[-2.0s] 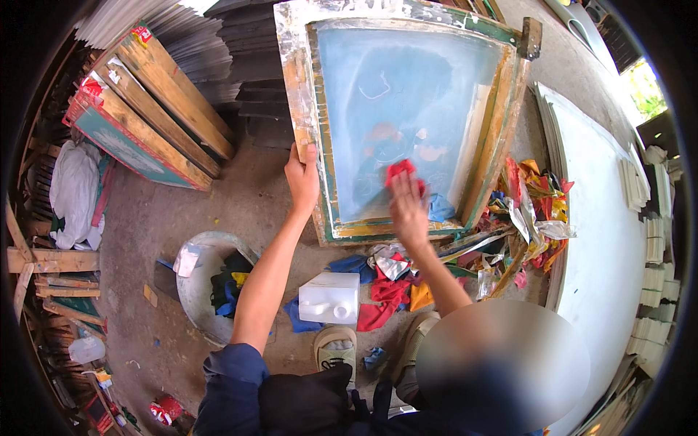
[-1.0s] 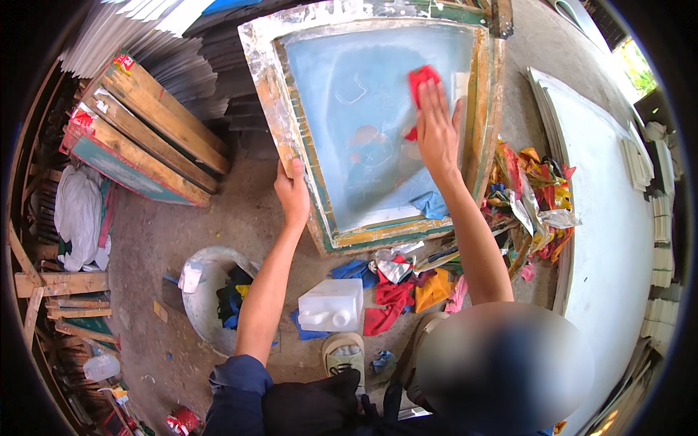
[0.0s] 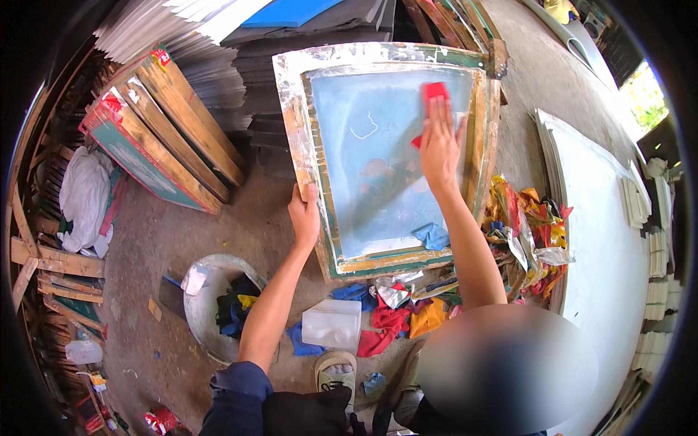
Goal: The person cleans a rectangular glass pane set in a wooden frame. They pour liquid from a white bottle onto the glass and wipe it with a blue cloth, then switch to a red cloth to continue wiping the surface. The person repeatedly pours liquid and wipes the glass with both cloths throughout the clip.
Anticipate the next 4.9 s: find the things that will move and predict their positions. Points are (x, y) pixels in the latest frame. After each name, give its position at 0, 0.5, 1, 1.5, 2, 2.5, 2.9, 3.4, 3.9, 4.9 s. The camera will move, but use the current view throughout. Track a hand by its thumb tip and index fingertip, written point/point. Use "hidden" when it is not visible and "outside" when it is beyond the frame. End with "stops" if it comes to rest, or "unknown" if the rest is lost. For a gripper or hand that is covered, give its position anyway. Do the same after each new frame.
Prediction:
wooden-framed blue pane: (387, 161) (385, 162) (370, 168) (358, 173) (362, 178) (356, 173) stops
red cloth: (435, 100) (432, 104) (448, 109) (410, 194) (431, 226) (391, 311) stops
light blue cloth: (432, 235) (432, 235) (432, 235) (432, 235) (432, 235) (398, 262) (390, 258) (379, 303) stops
bunch of dark green and blue rags: (237, 305) (237, 305) (237, 305) (237, 305) (237, 305) (237, 305) (237, 305) (237, 305) (237, 305) (222, 306)
left hand: (311, 185)/(312, 184) (301, 196)/(298, 187) (282, 204)/(283, 196) (270, 198)/(275, 193) (283, 202)/(255, 190) (367, 257)/(372, 240) (378, 258)/(381, 239) (323, 271)/(322, 255) (215, 309)/(209, 296) (206, 303)/(196, 287)
right hand: (416, 131)/(416, 108) (422, 130)/(430, 103) (428, 140)/(440, 111) (427, 212)/(418, 200) (443, 220)/(432, 215) (409, 261)/(402, 249) (402, 250)/(400, 244) (374, 262)/(371, 255) (229, 290)/(227, 288) (226, 276)/(221, 265)

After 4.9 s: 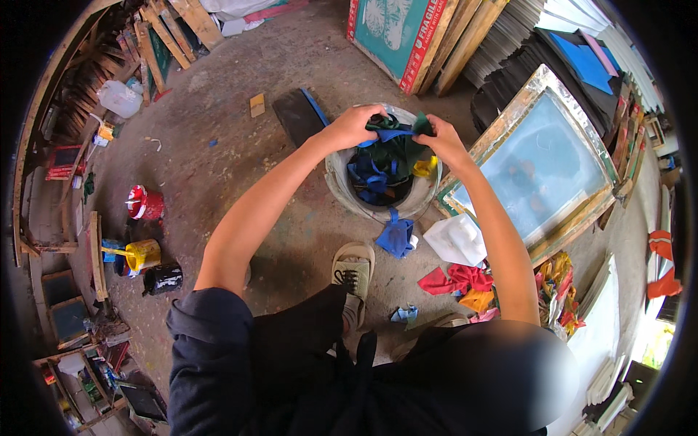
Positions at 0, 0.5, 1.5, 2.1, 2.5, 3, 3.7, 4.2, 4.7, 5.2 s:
royal blue cloth: (390, 133) (398, 163) (387, 147) (421, 151) (479, 184) (513, 253) (555, 282) (534, 264) (543, 261) (532, 252)
white plastic jug: (456, 240) (456, 240) (456, 240) (456, 240) (456, 240) (467, 243) (532, 263) (539, 238) (542, 231) (501, 255)
bunch of dark green and blue rags: (387, 153) (379, 179) (385, 168) stops
bright blue rag scrap: hidden hidden (375, 152) (374, 129) (411, 183) (411, 183) hidden hidden hidden hidden
left hand: (377, 138)/(384, 120) (366, 172)/(371, 159) (384, 143)/(383, 144) (363, 115)/(371, 120) (430, 161)/(425, 135) (457, 247)/(473, 216) (547, 281)/(552, 247) (551, 268)/(561, 242) (549, 262)/(563, 239) (489, 246)/(510, 217)
right hand: (415, 139)/(415, 128) (412, 164)/(410, 155) (398, 149)/(395, 147) (429, 150)/(431, 152) (486, 188)/(481, 174) (512, 256)/(514, 254) (557, 282)/(563, 274) (546, 261)/(548, 254) (552, 260)/(551, 251) (542, 252)/(538, 243)

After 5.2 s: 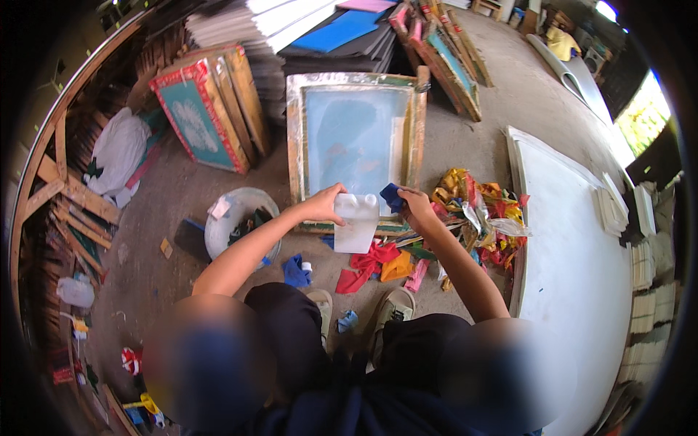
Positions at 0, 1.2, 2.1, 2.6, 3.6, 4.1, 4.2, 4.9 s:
royal blue cloth: (392, 197) (343, 157) (341, 142) (350, 124) (341, 139) (362, 137) (362, 149) (364, 159)
white plastic jug: (356, 222) (333, 255) stops
left hand: (344, 225)/(346, 193) (296, 139)/(290, 143) (299, 138)/(293, 144) (300, 144)/(292, 145) (299, 145)/(291, 146) (296, 146)/(287, 145) (297, 146)/(289, 145) (300, 143)/(291, 141)
right hand: (398, 190)/(393, 186) (359, 197)/(349, 175) (361, 186)/(348, 163) (361, 167)/(359, 142) (362, 172)/(352, 150) (363, 188)/(367, 156) (364, 199)/(363, 167) (370, 208)/(365, 177)

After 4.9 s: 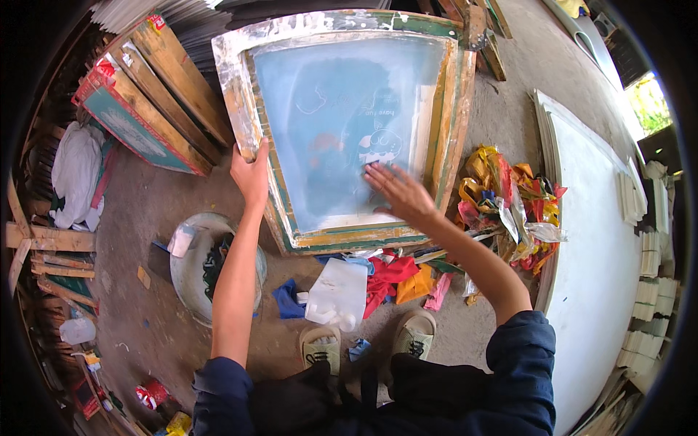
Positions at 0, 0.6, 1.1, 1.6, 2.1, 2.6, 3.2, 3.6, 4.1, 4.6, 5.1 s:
red cloth: (387, 270) (387, 270) (387, 270) (387, 270) (387, 270) (387, 270) (383, 265) (383, 209) (418, 102) (366, 106) (359, 96)
royal blue cloth: (371, 169) (408, 78) (378, 87) (388, 118) (378, 144) (373, 207) stops
right hand: (375, 214)/(367, 173) (364, 137)/(380, 95) (359, 139)/(365, 97) (380, 165)/(381, 132) (364, 192)/(367, 155) (362, 257)/(359, 248) (380, 265)/(378, 248) (405, 208)/(407, 203) (422, 97)/(427, 92) (354, 137)/(346, 114) (373, 120)/(360, 100)

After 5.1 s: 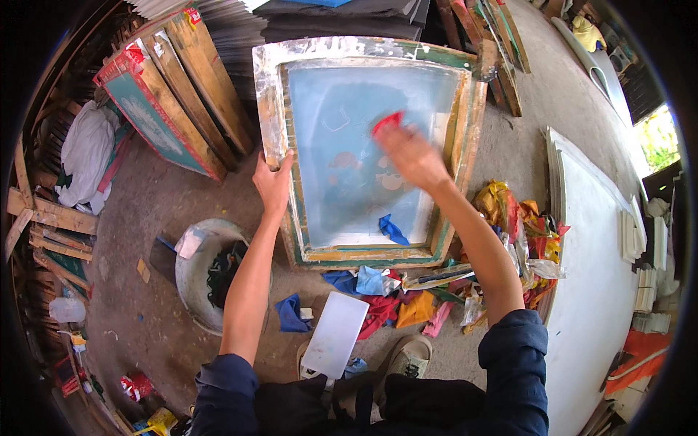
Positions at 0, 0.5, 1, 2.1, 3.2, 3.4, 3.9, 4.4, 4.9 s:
red cloth: (387, 125) (370, 147) (388, 172) (425, 109) (380, 199) (420, 140) (401, 204) (365, 258) (365, 258)
royal blue cloth: (392, 229) (392, 229) (392, 229) (392, 229) (392, 229) (392, 229) (392, 229) (388, 237) (409, 171)
right hand: (395, 149)/(386, 128) (377, 177)/(364, 159) (389, 195)/(378, 173) (413, 146)/(408, 120) (398, 208)/(383, 192) (402, 178)/(394, 156) (409, 229)/(394, 213) (398, 246)/(398, 238) (387, 214)/(396, 182)

